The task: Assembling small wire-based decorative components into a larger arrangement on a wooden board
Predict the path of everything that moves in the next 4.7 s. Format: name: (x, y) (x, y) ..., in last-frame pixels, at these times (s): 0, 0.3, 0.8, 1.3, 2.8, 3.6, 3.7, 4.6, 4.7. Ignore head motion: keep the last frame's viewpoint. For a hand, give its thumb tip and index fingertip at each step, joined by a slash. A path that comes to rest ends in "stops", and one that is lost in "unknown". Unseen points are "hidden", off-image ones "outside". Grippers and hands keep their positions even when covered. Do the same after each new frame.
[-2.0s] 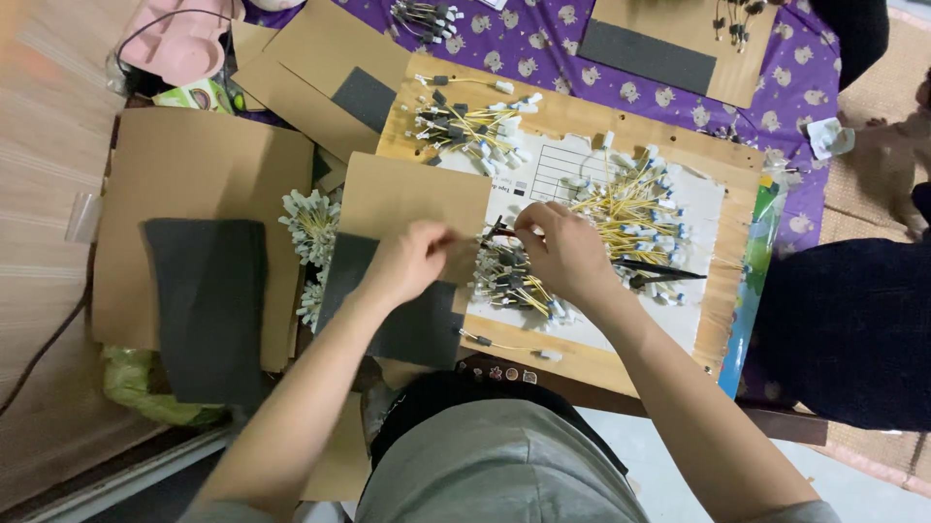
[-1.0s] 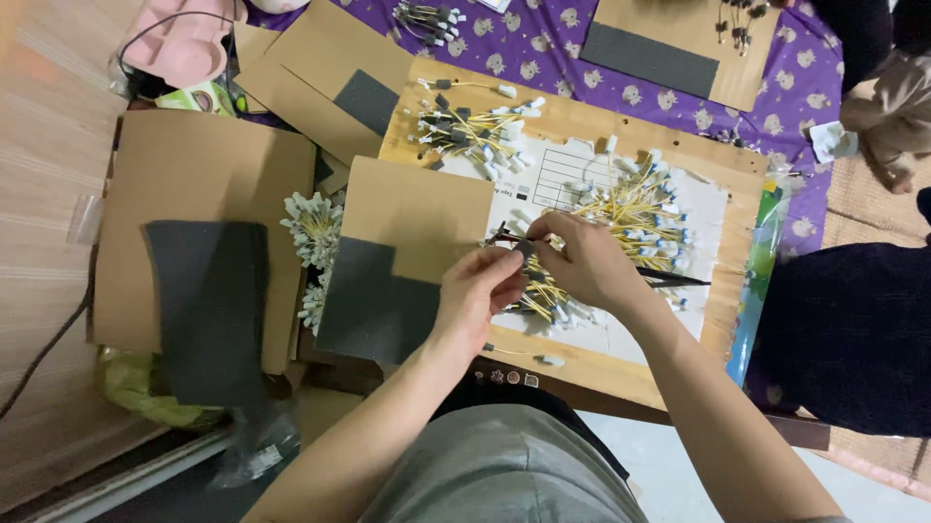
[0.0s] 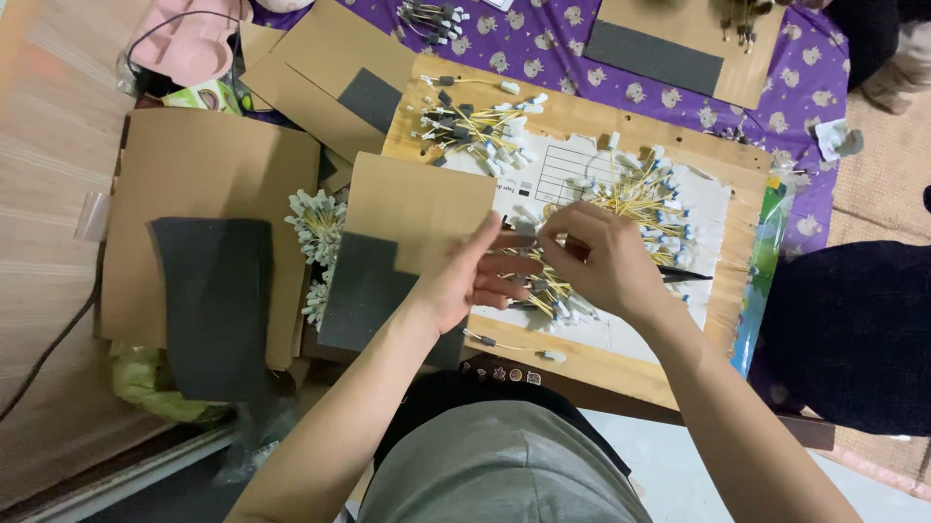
yellow wire with white connectors: (538, 238) (534, 249) (529, 260) (535, 275) hidden hidden hidden hidden hidden
small dark foam piece: (524, 234) (530, 252) (516, 251) (525, 274) hidden hidden hidden hidden hidden
yellow wire with white connectors: hidden hidden hidden hidden (589, 213) (525, 236) stops
small dark foam piece: hidden hidden hidden hidden hidden (465, 279) (483, 262) (517, 241) (516, 241)
left hand: (498, 210)/(529, 240) (529, 249)/(531, 241) (481, 220)/(499, 213) (519, 291)/(523, 203) (461, 346)/(456, 329) (458, 292)/(447, 284) (472, 273)/(462, 262) (516, 249)/(506, 252) (521, 241)/(507, 251)
right hand: (539, 243)/(542, 240) (544, 255)/(546, 252) (536, 263)/(532, 265) (543, 276)/(541, 290) (594, 225)/(589, 215) (528, 243)/(525, 233) stops

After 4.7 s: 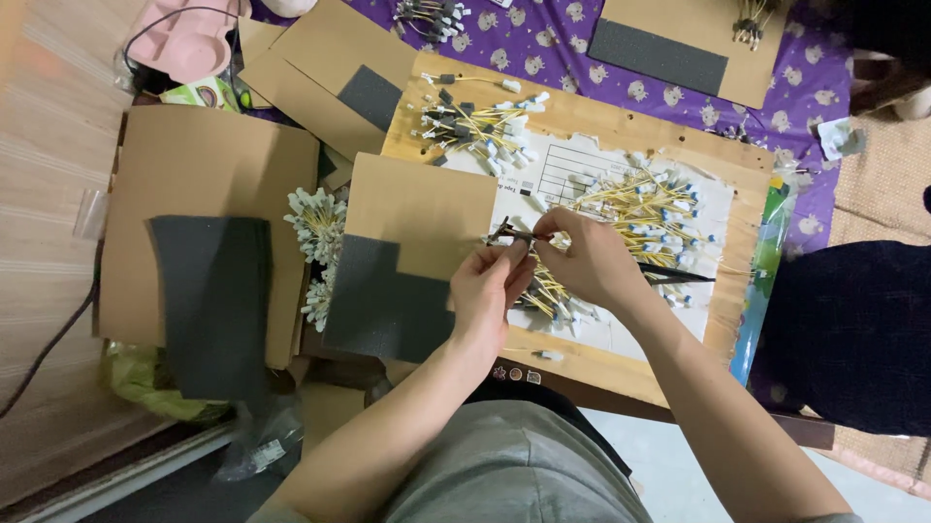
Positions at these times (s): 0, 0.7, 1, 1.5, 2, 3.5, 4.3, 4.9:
yellow wire with white connectors: (531, 237) (533, 236) (533, 236) (545, 240) (538, 267) hidden hidden hidden
small dark foam piece: (521, 244) (522, 246) (523, 246) (530, 238) (525, 273) hidden hidden hidden
bunch of foam-wrapped yellow wires: (545, 293) (545, 293) (545, 293) (545, 293) (545, 293) (545, 293) (526, 293) (519, 307)
left hand: (526, 244)/(512, 254) (526, 245)/(513, 254) (531, 238)/(512, 250) (501, 221)/(532, 256) (531, 294)/(524, 257) (495, 347)/(514, 344) (501, 344)/(497, 344) (479, 321)/(469, 320)
right hand: (536, 247)/(536, 235) (543, 246)/(537, 234) (540, 245)/(538, 236) (549, 246)/(553, 235) (546, 274)/(543, 266) (518, 356)/(515, 328) (517, 342)/(529, 262) (518, 338)/(511, 301)

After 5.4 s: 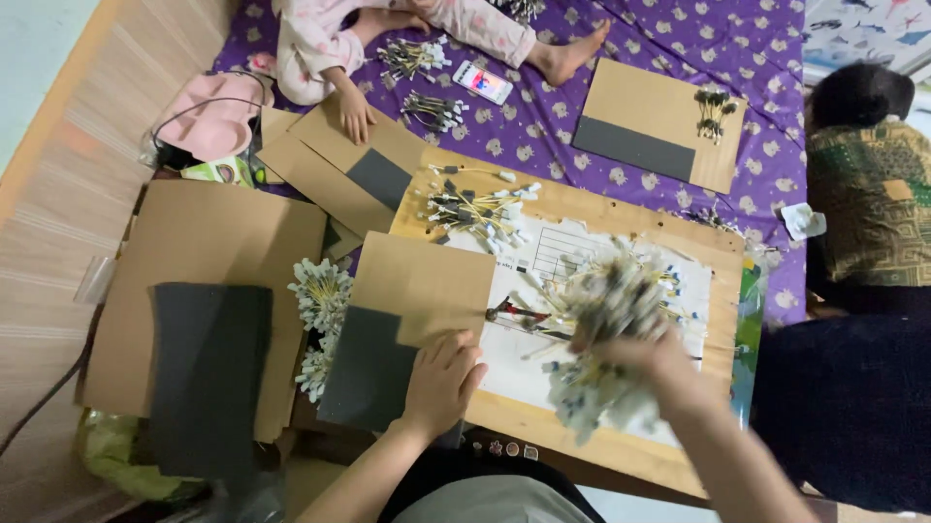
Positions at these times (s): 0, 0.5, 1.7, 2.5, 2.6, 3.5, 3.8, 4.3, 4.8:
bunch of foam-wrapped yellow wires: (614, 337) (489, 163) (485, 201) stops
yellow wire with white connectors: hidden hidden (612, 257) (527, 307) (525, 307) (531, 312) stops
left hand: (480, 367)/(480, 356) (487, 362)/(481, 351) (467, 334)/(473, 326) (397, 350)/(389, 333) (397, 352)/(388, 330) (525, 328)/(516, 326) stops
right hand: (595, 362)/(581, 334) (493, 211)/(487, 134) (615, 267)/(618, 260) (530, 314)/(529, 305) (527, 313)/(525, 306) (541, 325)/(525, 309) stops

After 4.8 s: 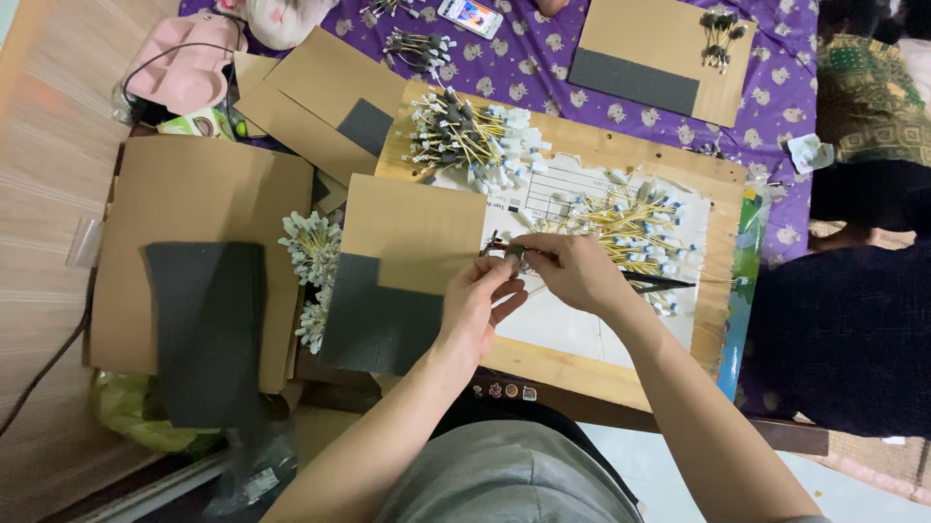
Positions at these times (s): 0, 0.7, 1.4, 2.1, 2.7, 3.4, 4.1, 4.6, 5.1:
yellow wire with white connectors: (522, 248) (528, 249) (529, 263) (528, 279) (529, 284) (442, 167) hidden hidden hidden
small dark foam piece: (514, 254) (513, 256) (519, 267) (511, 277) (519, 278) hidden hidden hidden hidden
yellow wire with white connectors: hidden hidden hidden hidden hidden hidden (639, 212) (552, 247) (525, 249)
left hand: (516, 259)/(507, 267) (504, 251)/(498, 268) (530, 284)/(518, 245) (505, 300)/(506, 225) (512, 293)/(516, 245) (425, 168)/(421, 147) (386, 223)/(384, 213) (376, 278)/(377, 260) (380, 287)/(363, 273)
right hand: (528, 260)/(512, 244) (530, 259)/(531, 249) (541, 272)/(536, 268) (529, 283)/(530, 282) (520, 292)/(521, 285) (593, 232)/(599, 189) (643, 218)/(630, 206) (548, 256)/(541, 251) (534, 254)/(529, 249)

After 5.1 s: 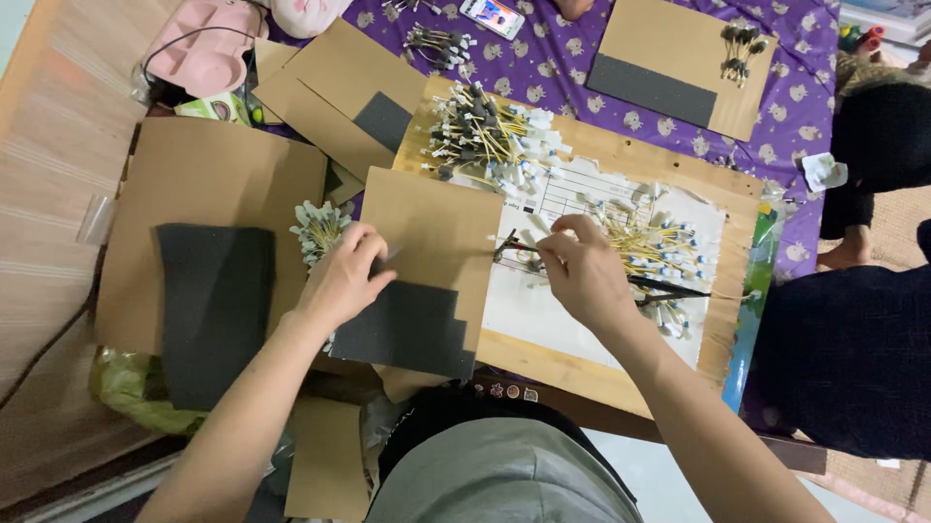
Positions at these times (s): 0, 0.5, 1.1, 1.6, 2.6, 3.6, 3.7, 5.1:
yellow wire with white connectors: (538, 247) (535, 246) (536, 246) (543, 245) (553, 261) (476, 167) (475, 165) hidden
small dark foam piece: (380, 266) (528, 263) (526, 256) (533, 248) (539, 258) (443, 155) hidden hidden
left hand: (391, 277)/(376, 262) (523, 269)/(515, 267) (533, 249)/(519, 260) (500, 227)/(541, 254) (530, 252)/(527, 209) (459, 155)/(463, 150) (456, 153)/(451, 129) (461, 344)/(460, 335)
right hand: (547, 252)/(542, 247) (549, 263)/(537, 243) (550, 263)/(536, 246) (553, 247)/(550, 242) (546, 268)/(549, 268) (567, 250)/(544, 252) (574, 243)/(543, 253) (537, 255)/(536, 246)

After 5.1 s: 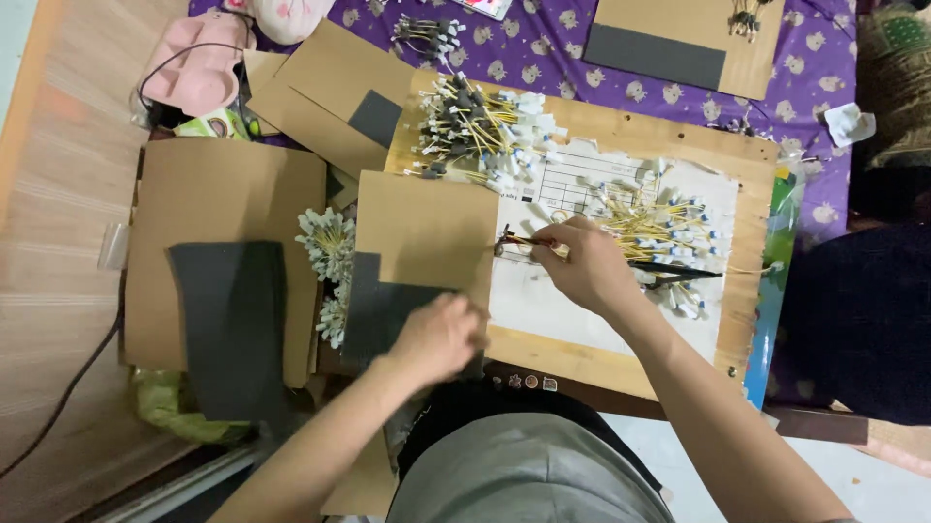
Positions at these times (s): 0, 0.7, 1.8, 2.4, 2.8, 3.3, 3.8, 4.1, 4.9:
yellow wire with white connectors: (535, 243) (532, 240) (534, 239) (542, 252) (533, 254) (527, 267) (537, 257) (481, 167) (463, 179)
small dark foam piece: hidden (501, 284) (524, 248) (527, 254) (518, 251) (512, 267) (530, 257) (452, 165) (433, 176)
left hand: (470, 346)/(468, 336) (500, 297)/(488, 286) (532, 238)/(518, 257) (531, 270)/(531, 238) (505, 255)/(507, 214) (504, 286)/(502, 200) (522, 269)/(544, 250) (457, 172)/(469, 158) (435, 282)/(437, 267)
right hand: (538, 250)/(536, 241) (541, 251)/(536, 243) (542, 258)/(543, 239) (554, 254)/(552, 252) (545, 262)/(537, 252) (530, 271)/(535, 274) (546, 277)/(536, 268) (654, 212)/(643, 200) (669, 230)/(664, 231)

